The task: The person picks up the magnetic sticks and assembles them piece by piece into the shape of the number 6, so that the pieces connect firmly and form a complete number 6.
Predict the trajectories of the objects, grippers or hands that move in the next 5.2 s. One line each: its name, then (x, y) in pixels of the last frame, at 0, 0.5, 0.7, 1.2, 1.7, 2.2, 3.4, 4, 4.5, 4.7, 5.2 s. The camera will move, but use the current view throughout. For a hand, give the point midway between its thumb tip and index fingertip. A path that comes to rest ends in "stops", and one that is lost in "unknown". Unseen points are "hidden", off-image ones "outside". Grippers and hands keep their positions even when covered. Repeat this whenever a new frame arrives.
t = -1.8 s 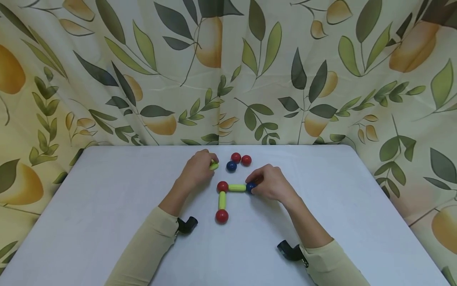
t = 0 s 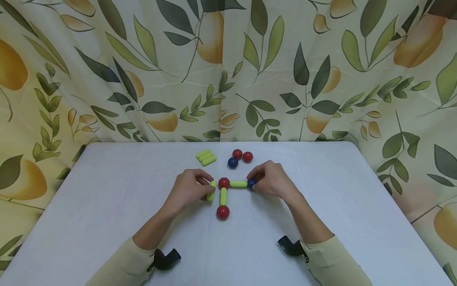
lime green magnetic stick: (211, 191) (216, 209) (220, 217) (223, 228) (223, 231) (222, 230) stops
left hand: (221, 185) (227, 202) (229, 210) (232, 222) (231, 224) (231, 224) (230, 222) (226, 215) (217, 184) (223, 179) (234, 179)

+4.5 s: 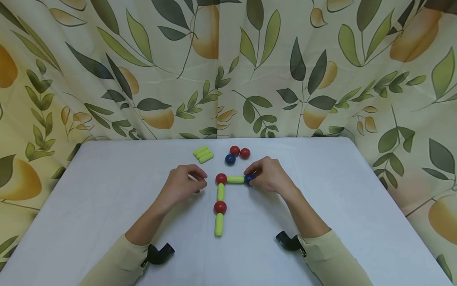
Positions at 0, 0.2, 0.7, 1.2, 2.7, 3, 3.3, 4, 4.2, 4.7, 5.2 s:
red magnetic ball: (245, 153) (245, 153) (245, 153) (245, 153) (245, 153) (245, 153) (244, 153) (246, 155) (247, 156) (249, 161) (243, 184)
left hand: (215, 181) (220, 177) (232, 176) stops
right hand: (255, 178) (255, 178) (254, 178) (255, 178) (256, 162) (255, 152) (252, 151) (254, 153) (254, 153) (256, 159) (249, 183)

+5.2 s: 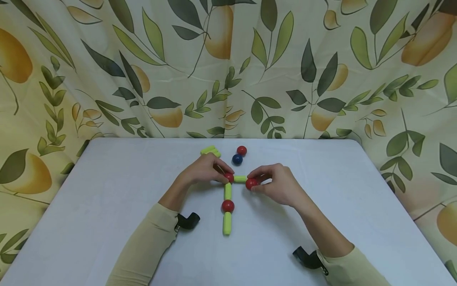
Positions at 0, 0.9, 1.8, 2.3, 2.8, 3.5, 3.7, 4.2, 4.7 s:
red magnetic ball: (251, 184) (244, 219) (235, 242) (230, 243) stops
right hand: (258, 183) (249, 219) (239, 242) (234, 243) (231, 242) (232, 241) (234, 235) (249, 195) (262, 170)

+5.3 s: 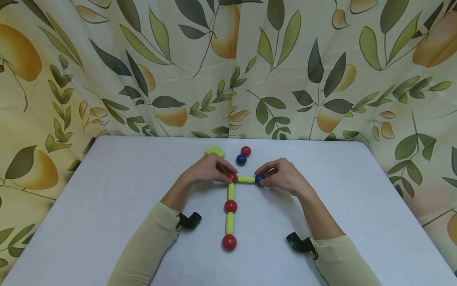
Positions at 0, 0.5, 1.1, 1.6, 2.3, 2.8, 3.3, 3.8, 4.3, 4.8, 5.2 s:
lime green magnetic stick: (220, 154) (219, 155) (218, 157) (218, 157) (219, 159) (218, 159) (220, 160) (229, 166) (238, 176) (247, 187) (251, 199)
left hand: (242, 177) (232, 164) (227, 157) (228, 158) (229, 159) (228, 161) (233, 160) (241, 167) (250, 177) (258, 189) (263, 199)

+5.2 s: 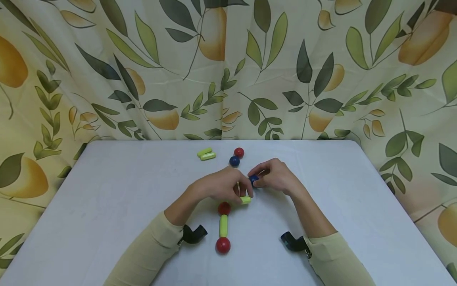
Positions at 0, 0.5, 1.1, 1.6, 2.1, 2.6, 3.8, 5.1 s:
lime green magnetic stick: (243, 200) (243, 208) stops
left hand: (256, 200) (256, 209) (255, 209) (255, 209) (255, 209) (254, 205) (221, 156) (219, 161)

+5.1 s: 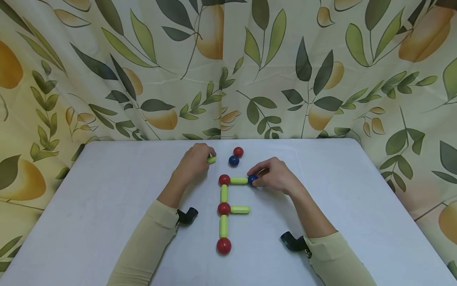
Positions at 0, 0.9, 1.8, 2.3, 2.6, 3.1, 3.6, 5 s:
lime green magnetic stick: (211, 160) (218, 175) (238, 207) (242, 219) (244, 228) (244, 238) (243, 242) (243, 247)
left hand: (219, 160) (229, 176) (249, 208) (253, 221) (255, 229) (255, 238) (256, 242) (256, 244)

